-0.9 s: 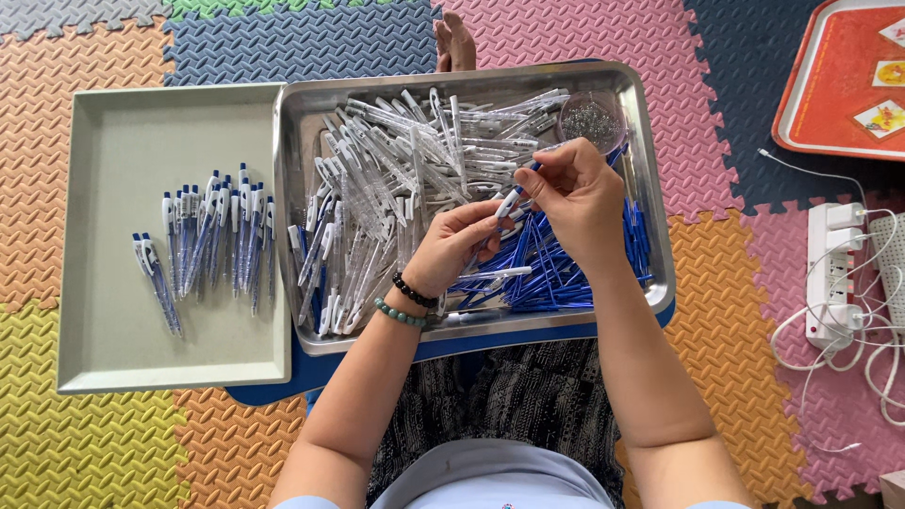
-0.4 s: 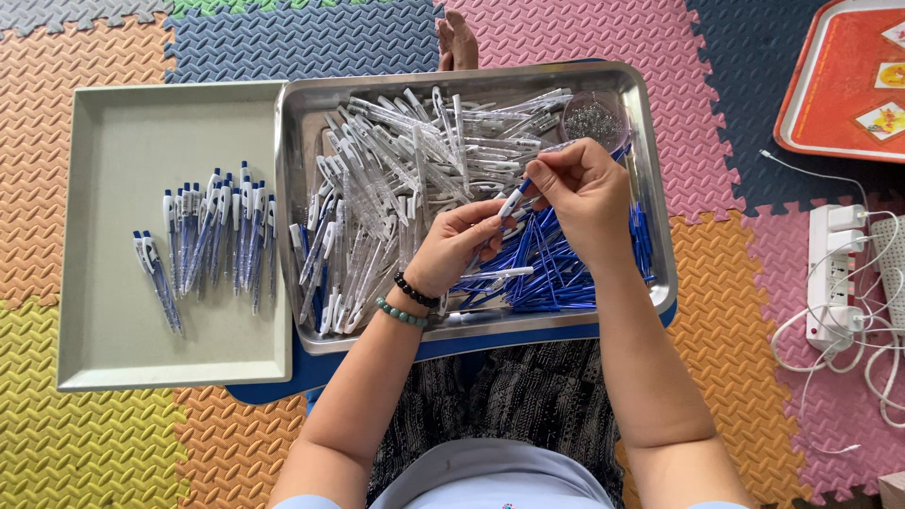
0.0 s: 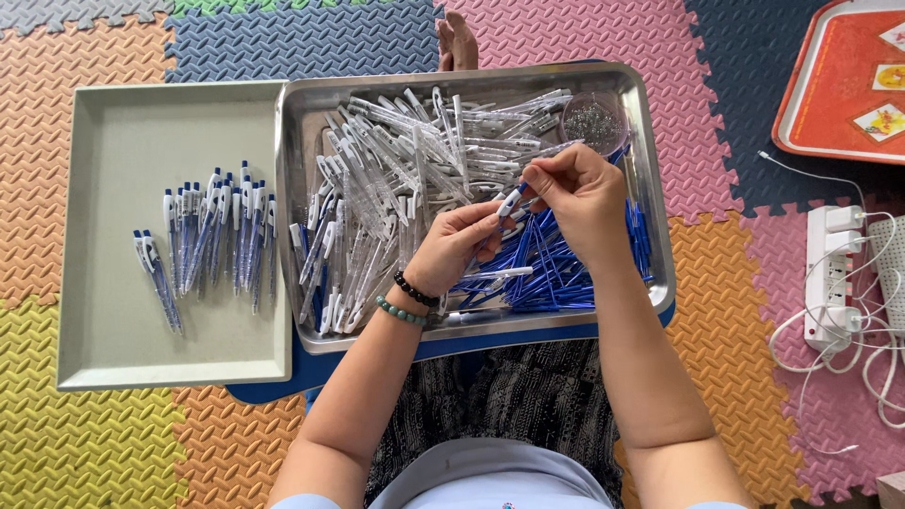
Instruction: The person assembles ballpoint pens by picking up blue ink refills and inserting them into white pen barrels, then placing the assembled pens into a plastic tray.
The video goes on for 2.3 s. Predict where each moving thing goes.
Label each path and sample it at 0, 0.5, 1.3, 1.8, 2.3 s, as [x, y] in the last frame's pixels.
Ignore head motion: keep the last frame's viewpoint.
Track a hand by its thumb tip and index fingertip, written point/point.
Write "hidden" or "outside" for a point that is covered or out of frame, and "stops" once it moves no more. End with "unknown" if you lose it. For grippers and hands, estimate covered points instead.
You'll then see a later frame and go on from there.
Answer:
right hand: [527, 168]/[538, 169] [528, 164]/[530, 162] [515, 174]/[521, 176] stops

